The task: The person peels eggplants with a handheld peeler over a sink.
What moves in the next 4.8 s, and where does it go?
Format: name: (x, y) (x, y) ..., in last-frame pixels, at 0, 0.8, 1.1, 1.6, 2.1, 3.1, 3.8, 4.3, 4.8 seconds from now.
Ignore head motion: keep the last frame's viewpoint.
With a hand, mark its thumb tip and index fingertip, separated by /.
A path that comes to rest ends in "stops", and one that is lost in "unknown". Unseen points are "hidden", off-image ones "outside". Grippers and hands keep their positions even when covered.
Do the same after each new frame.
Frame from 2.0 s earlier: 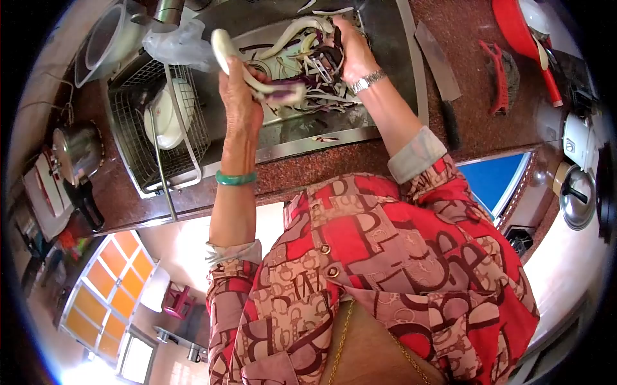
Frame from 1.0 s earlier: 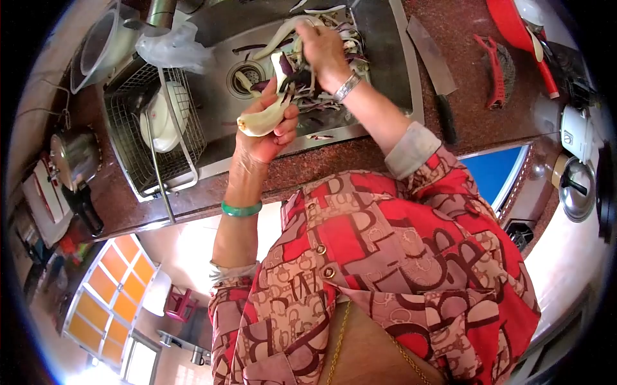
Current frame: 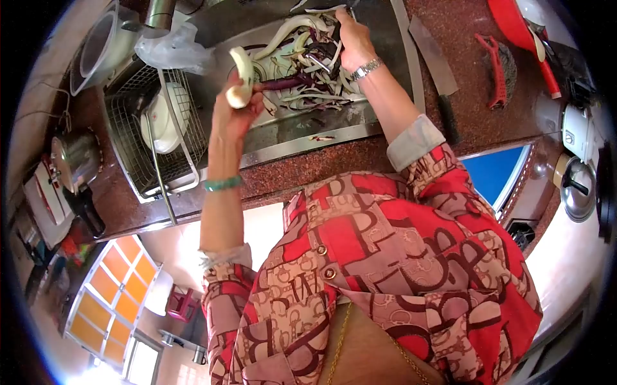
black handheld peeler: (335, 58) (356, 50) (356, 48) (348, 44) (334, 34) (311, 51) (316, 41) (297, 65) (314, 37)
curved peeled eggplant: (245, 77) (268, 58) stops
long purple eggplant: (281, 84) (302, 79) (289, 57) (294, 93) (309, 128) (290, 134) (304, 138) (278, 101) (296, 141)
left hand: (240, 76)/(250, 73) (287, 104)/(289, 81) (274, 71)/(283, 88) (265, 96)/(297, 91) (278, 94)/(309, 103) (279, 85)/(300, 96) (291, 93)/(304, 84) (262, 64)/(281, 67) (283, 92)/(303, 103)
right hand: (339, 10)/(328, 22) (361, 19)/(355, 31) (371, 15)/(362, 24) (351, 13)/(348, 19) (326, 13)/(325, 19) (311, 8)/(317, 30) (317, 2)/(322, 20) (294, 25)/(294, 43) (310, 4)/(310, 23)

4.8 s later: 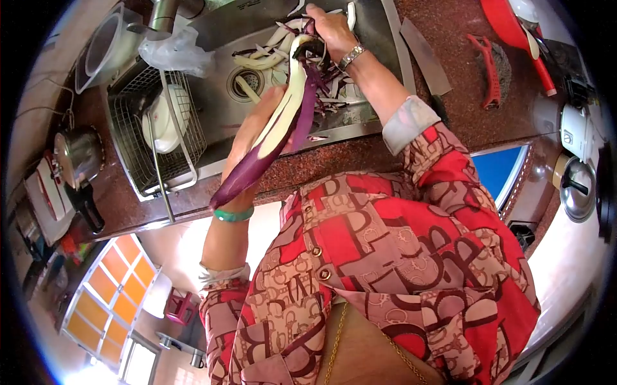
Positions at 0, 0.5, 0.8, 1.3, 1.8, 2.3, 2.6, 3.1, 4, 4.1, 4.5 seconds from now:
black handheld peeler: (310, 40) (309, 42) (333, 26) (293, 61) (299, 56) (305, 61) (325, 32) (301, 56) (307, 46) (320, 33) (302, 59)
long purple eggplant: (280, 125) (280, 118) (285, 132) (278, 107) (285, 125) (291, 135) (268, 125) (284, 115) (282, 111) (286, 115) (280, 110)
left hand: (277, 92)/(297, 102) (281, 86)/(293, 87) (286, 104)/(301, 100) (264, 74)/(267, 65) (288, 97)/(294, 87) (301, 103)/(295, 88) (261, 86)/(282, 91) (281, 69)/(295, 85) (278, 69)/(296, 88) (281, 77)/(303, 91) (278, 78)/(296, 90)
right hand: (306, 9)/(307, 28) (307, 13)/(312, 33) outside/(333, 8) (297, 16)/(295, 33) (291, 13)/(300, 30) (295, 10)/(311, 21) outside/(327, 10) (298, 18)/(294, 36) (305, 12)/(304, 26) (319, 6)/(317, 22) (299, 16)/(301, 32)

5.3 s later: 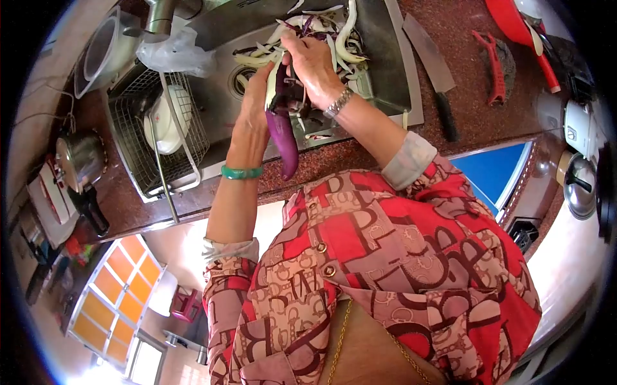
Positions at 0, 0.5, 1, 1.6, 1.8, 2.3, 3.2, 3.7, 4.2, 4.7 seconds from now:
black handheld peeler: (290, 85) (326, 31) (295, 51) (328, 23) (317, 39) (289, 64) (330, 33) (288, 61) (306, 53) (304, 43)
long purple eggplant: (276, 108) (279, 110) (272, 108) (274, 122) (262, 117) (280, 115) (262, 119) (273, 118) (266, 127) (259, 126)
left hand: (271, 64)/(288, 65) (267, 94)/(293, 104) (265, 71)/(286, 86) (285, 112)/(299, 102) (261, 72)/(280, 85) (278, 63)/(293, 68) (253, 74)/(272, 84) (268, 68)/(283, 76) (260, 81)/(278, 89) (271, 94)/(274, 85)
right hand: (281, 37)/(284, 56) (328, 5)/(330, 16) (297, 11)/(298, 24) outside/(336, 3) (320, 4)/(319, 21) (300, 19)/(305, 42) (338, 5)/(328, 23) (297, 16)/(301, 39) (309, 10)/(316, 25) (309, 1)/(312, 14)

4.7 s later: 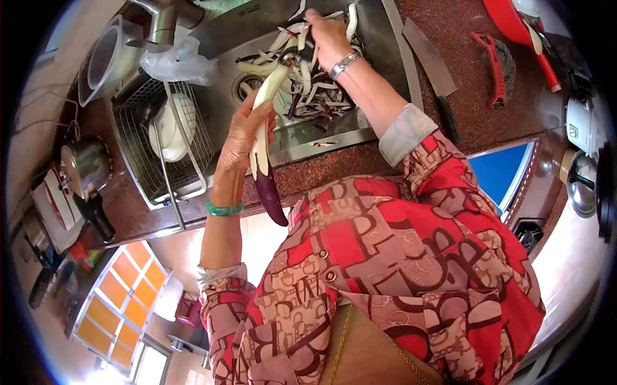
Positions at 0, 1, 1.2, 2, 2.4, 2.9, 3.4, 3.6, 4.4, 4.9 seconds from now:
black handheld peeler: (303, 52) (333, 42) (314, 90) (320, 55) (290, 87) (323, 44) (329, 43) (292, 68) (326, 35) (326, 40)
long purple eggplant: (260, 135) (234, 113) (220, 88) (272, 157) (277, 143) (263, 158) (255, 151) (264, 150) (262, 129) (265, 129)
left hand: (271, 104)/(274, 95) (207, 80)/(218, 76) (173, 72)/(196, 63) (273, 94)/(288, 103) (266, 82)/(282, 88) (264, 95)/(282, 108) (263, 83)/(283, 99) (264, 75)/(281, 88) (263, 76)/(290, 85) (268, 78)/(284, 93)
right hand: (306, 10)/(310, 22) (332, 8)/(324, 23) (294, 58)/(296, 80) (305, 29)/(302, 38) (289, 49)/(301, 52) (315, 22)/(316, 32) (329, 20)/(331, 27) (297, 31)/(298, 40) (331, 12)/(333, 23) (325, 24)/(327, 33)

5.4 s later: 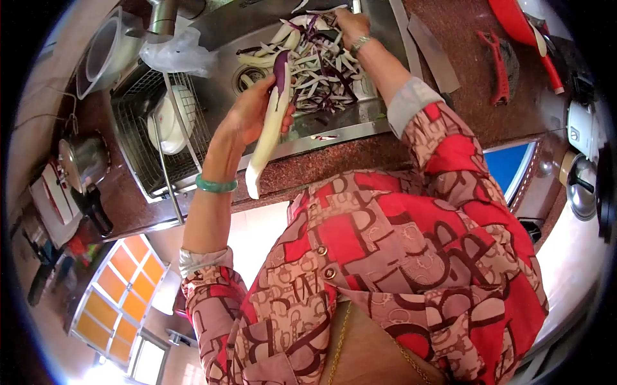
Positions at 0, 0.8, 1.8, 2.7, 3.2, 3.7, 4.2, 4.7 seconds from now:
black handheld peeler: (330, 31) (320, 37) (304, 50) (291, 80) (305, 46) (321, 35) (311, 45) (349, 49)
long purple eggplant: (272, 125) (271, 127) (276, 129) (278, 129) (272, 126) (272, 111) (273, 102) (254, 36)
left hand: (274, 76)/(298, 89) (276, 86)/(290, 90) (282, 89)/(298, 78) (271, 72)/(293, 84) (289, 96)/(287, 81) (286, 102)/(282, 82) (284, 99)/(282, 78) (256, 40)/(258, 18)
right hand: (332, 9)/(333, 21) (320, 9)/(325, 21) (300, 16)/(309, 23) (287, 37)/(297, 44) (301, 13)/(310, 21) (322, 5)/(323, 17) (305, 12)/(312, 21) (346, 21)/(346, 33)

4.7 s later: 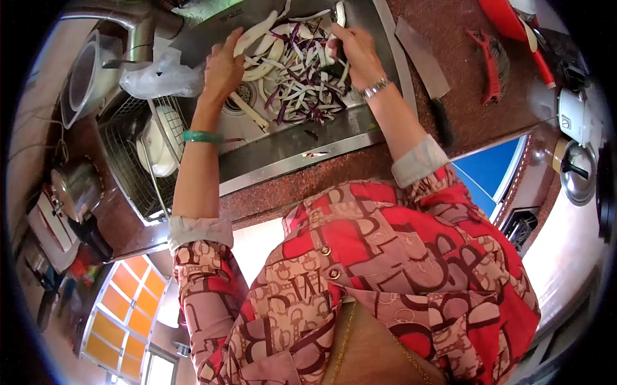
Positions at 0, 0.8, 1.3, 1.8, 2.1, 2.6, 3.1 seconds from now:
black handheld peeler: (336, 58) (359, 86) (339, 60) (327, 55) (311, 46) (312, 47) (320, 56)
long purple eggplant: (237, 46) (250, 70) stops
slim peeled eggplant: (250, 112) (250, 112) (247, 118) (293, 96) (308, 99) stops
left hand: (240, 53)/(240, 30) (306, 90)/(302, 72) (246, 95)/(224, 91) (255, 76)/(259, 79) (271, 57)/(284, 59) (282, 51)/(280, 49) (286, 55)/(295, 67)
right hand: (332, 28)/(333, 41) (355, 48)/(355, 57) (335, 36)/(346, 39) (328, 33)/(340, 41) (323, 20)/(329, 33) (311, 28)/(325, 34) (341, 35)/(352, 49)

